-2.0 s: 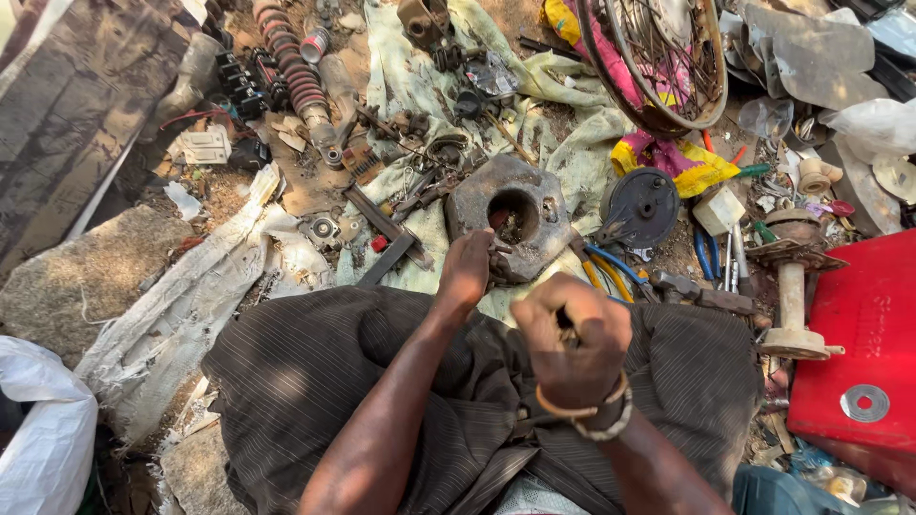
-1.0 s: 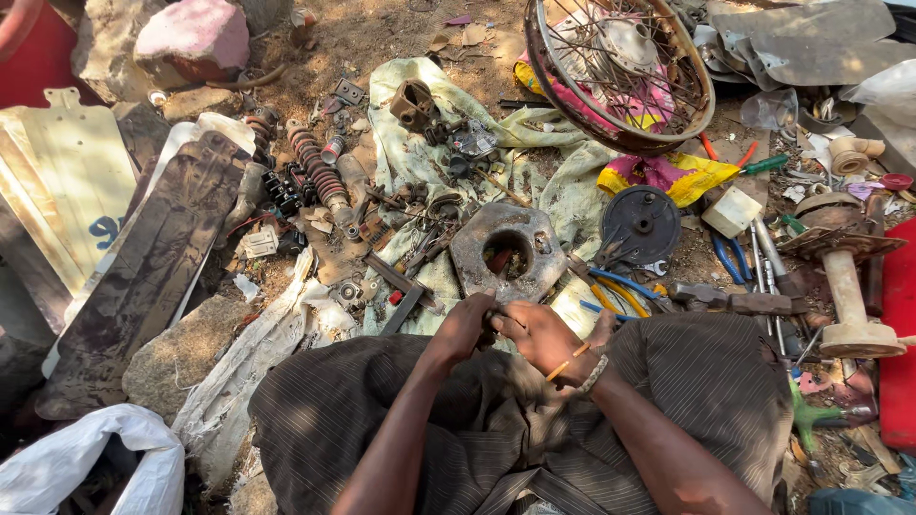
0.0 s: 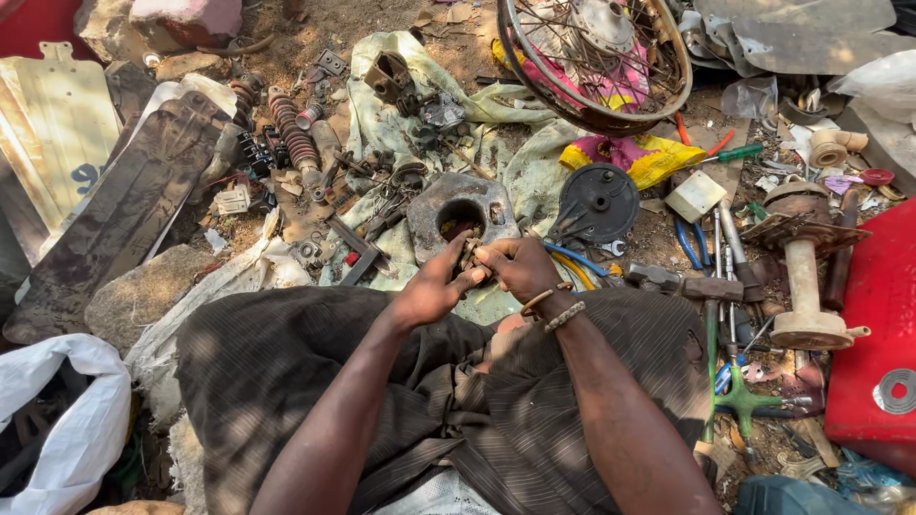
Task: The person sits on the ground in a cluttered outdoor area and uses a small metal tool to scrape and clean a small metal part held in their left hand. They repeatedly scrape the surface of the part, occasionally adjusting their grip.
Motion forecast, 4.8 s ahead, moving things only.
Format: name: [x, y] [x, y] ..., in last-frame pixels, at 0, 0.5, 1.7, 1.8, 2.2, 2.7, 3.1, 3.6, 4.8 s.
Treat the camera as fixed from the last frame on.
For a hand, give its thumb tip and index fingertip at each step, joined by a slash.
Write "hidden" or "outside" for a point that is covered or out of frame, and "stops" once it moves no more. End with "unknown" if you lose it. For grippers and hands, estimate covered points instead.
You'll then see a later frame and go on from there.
small rusty metal part with spring: [471, 257] [449, 269] [447, 273] [447, 272] [452, 261] [454, 273] [455, 270] [450, 262] [447, 266]
left hand: [486, 271]/[471, 226] [457, 287]/[444, 251] [459, 295]/[445, 259] [457, 290]/[446, 256] [456, 283]/[444, 254] [463, 288]/[451, 264] [460, 285]/[451, 266] [459, 277]/[447, 256] [453, 279]/[441, 256]
right hand: [479, 254]/[478, 267] [463, 266]/[465, 273] [467, 273]/[465, 277] [461, 272]/[467, 260] [470, 258]/[471, 289] [470, 265]/[472, 287] [470, 267]/[472, 286] [470, 256]/[468, 260] [461, 265]/[467, 264]

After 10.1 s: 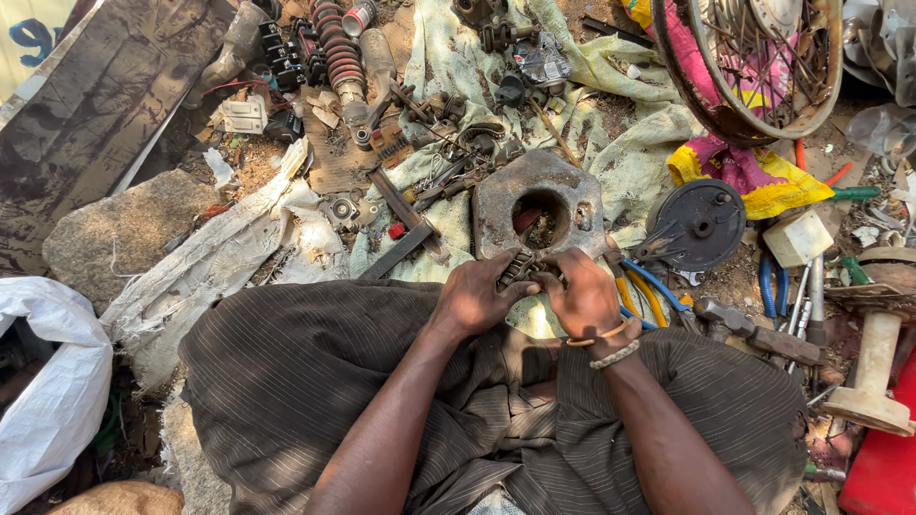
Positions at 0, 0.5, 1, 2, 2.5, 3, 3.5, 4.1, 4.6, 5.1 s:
small rusty metal part with spring: [520, 267] [521, 271] [524, 269] [523, 272] [516, 271] [516, 263] [516, 265] [516, 262] [512, 222] [507, 214]
small metal wrench: hidden hidden hidden hidden hidden [552, 322] [552, 326] [558, 324] [483, 284] [557, 307]
left hand: [536, 290]/[514, 247] [539, 294]/[517, 251] [538, 293]/[514, 253] [539, 295]/[514, 255] [537, 294]/[511, 253] [534, 288]/[516, 243] [537, 290]/[517, 242] [535, 284]/[513, 240] [528, 232]/[509, 220] [515, 208]/[525, 197]
right hand: [540, 272]/[548, 257] [543, 285]/[545, 266] [548, 282]/[555, 261] [537, 285]/[543, 269] [539, 285]/[543, 271] [549, 260]/[541, 272] [551, 260]/[537, 264] [560, 260]/[542, 265] [463, 272]/[469, 207] [650, 263]/[651, 253]

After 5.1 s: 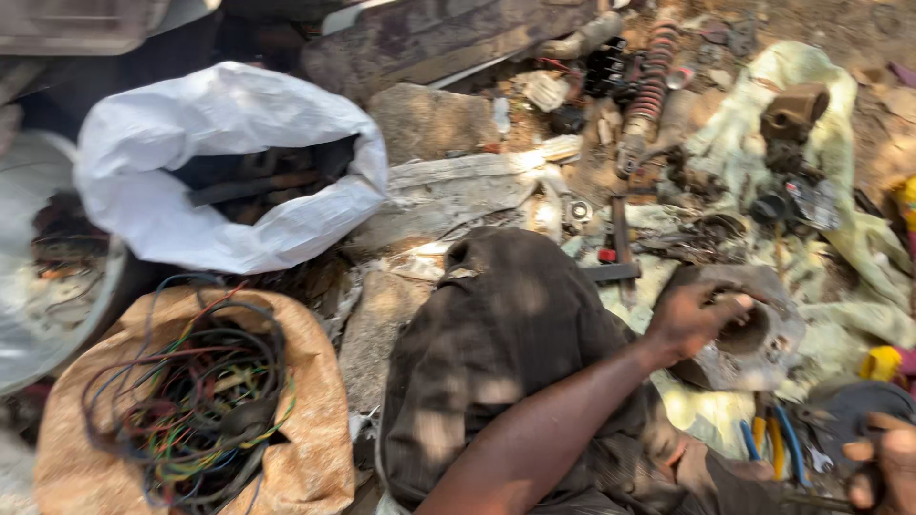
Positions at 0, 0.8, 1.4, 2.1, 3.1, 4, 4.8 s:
small rusty metal part with spring: [720, 300] [783, 392] [761, 373] [770, 392] [794, 351] [661, 253] [730, 284]
small metal wrench: [832, 424] [820, 481] [770, 478] [757, 484] hidden hidden [813, 500]
left hand: [743, 303]/[742, 297] [801, 356]/[811, 380] [791, 326]/[775, 341] [775, 442]/[789, 389] [805, 385]/[800, 332] [664, 205]/[663, 211] [705, 236]/[765, 247]
right hand: [880, 438]/[871, 427] [900, 465]/[813, 418] [791, 424]/[776, 395] [797, 433]/[791, 422] [798, 374]/[789, 365] [811, 265]/[830, 262] [840, 499]/[833, 485]

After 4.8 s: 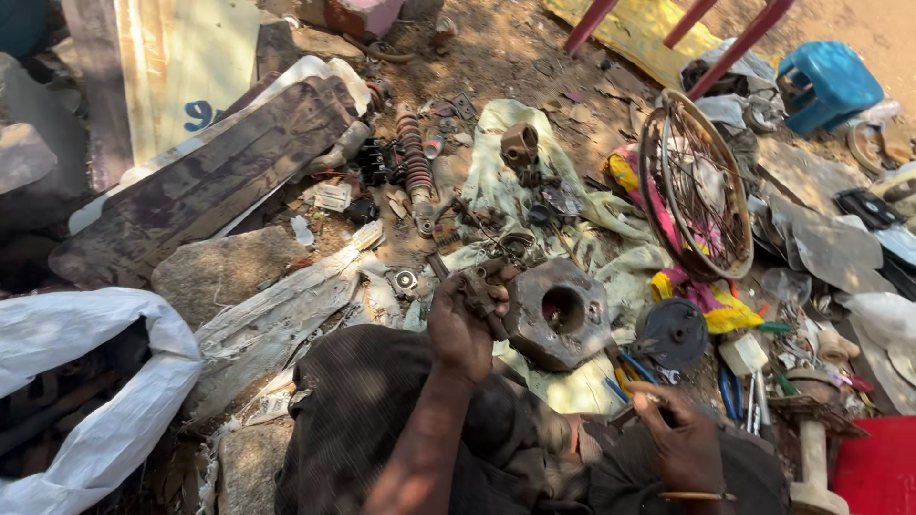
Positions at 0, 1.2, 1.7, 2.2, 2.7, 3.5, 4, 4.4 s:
small rusty metal part with spring: [484, 296] [519, 309] [535, 322] [538, 339] [526, 334] [534, 332] [543, 342] [545, 347]
small metal wrench: [630, 408] [559, 351] [558, 366] [565, 365] [585, 355] [559, 362] [571, 362] [567, 368]
left hand: [450, 271]/[490, 260] [498, 280]/[524, 298] [524, 292]/[546, 323] [533, 305]/[547, 339] [525, 298]/[536, 332] [511, 300]/[543, 324] [534, 308]/[557, 344] [541, 313]/[550, 353]
right hand: [640, 397]/[635, 389] [586, 358]/[576, 360] [555, 372]/[561, 364] [563, 375]/[569, 351] [601, 364]/[600, 351] [558, 366]/[558, 364] [570, 368]/[567, 366] [567, 375]/[567, 371]

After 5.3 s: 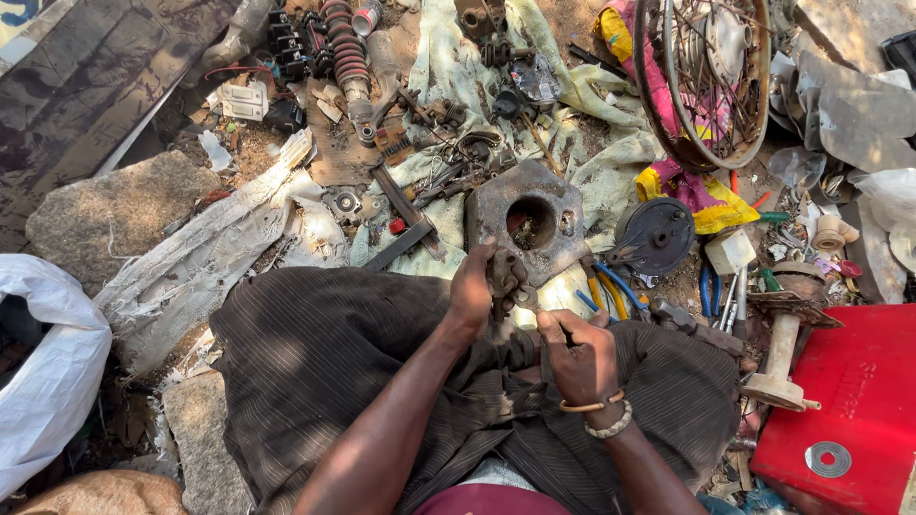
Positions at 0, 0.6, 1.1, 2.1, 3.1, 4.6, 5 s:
small rusty metal part with spring: [507, 279] [518, 288] [520, 317] [518, 288] [506, 278] [514, 311] [508, 291]
small metal wrench: [542, 315] [543, 320] [560, 322] [541, 319] [553, 310] [540, 325] [552, 312]
left hand: [487, 241]/[519, 271] [506, 249]/[524, 287] [524, 283]/[535, 309] [504, 248]/[526, 285] [489, 237]/[509, 273] [519, 269]/[515, 306] [508, 252]/[509, 291]
right hand: [543, 318]/[543, 319] [535, 318]/[534, 322] [568, 324]/[578, 322] [532, 317]/[529, 320] [551, 304]/[549, 300] [541, 334]/[539, 326] [554, 316]/[556, 315]

